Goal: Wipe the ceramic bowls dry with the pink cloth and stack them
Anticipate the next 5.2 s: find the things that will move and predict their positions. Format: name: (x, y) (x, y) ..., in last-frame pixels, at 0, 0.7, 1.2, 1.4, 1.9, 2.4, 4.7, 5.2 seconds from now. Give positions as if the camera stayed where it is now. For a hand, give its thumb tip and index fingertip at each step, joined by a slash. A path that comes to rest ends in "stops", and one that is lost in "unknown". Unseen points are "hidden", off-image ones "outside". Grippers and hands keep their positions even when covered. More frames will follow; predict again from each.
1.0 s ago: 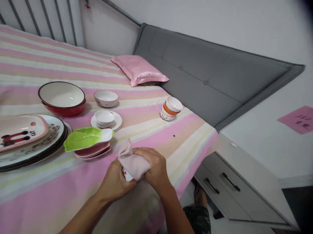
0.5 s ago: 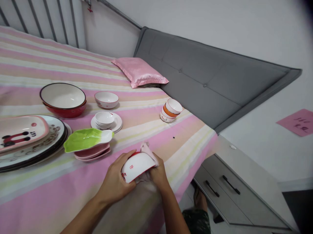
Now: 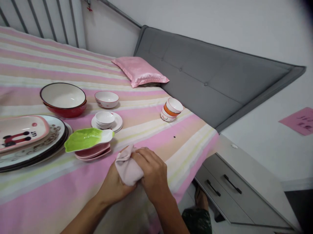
white ceramic bowl with red rim and pattern: (134, 170) (139, 166) (135, 171) (135, 170) (139, 166) (136, 163) hidden hidden
pink cloth: (129, 166) (148, 150) (128, 169) (130, 165) (145, 165) (142, 165) hidden hidden
left hand: (140, 176)/(141, 156) (138, 174)/(132, 146) unknown
right hand: (139, 159)/(130, 153) (147, 162)/(141, 152) (137, 160)/(129, 158) (139, 161)/(130, 157) (147, 157)/(144, 154) (148, 155)/(145, 155) unknown

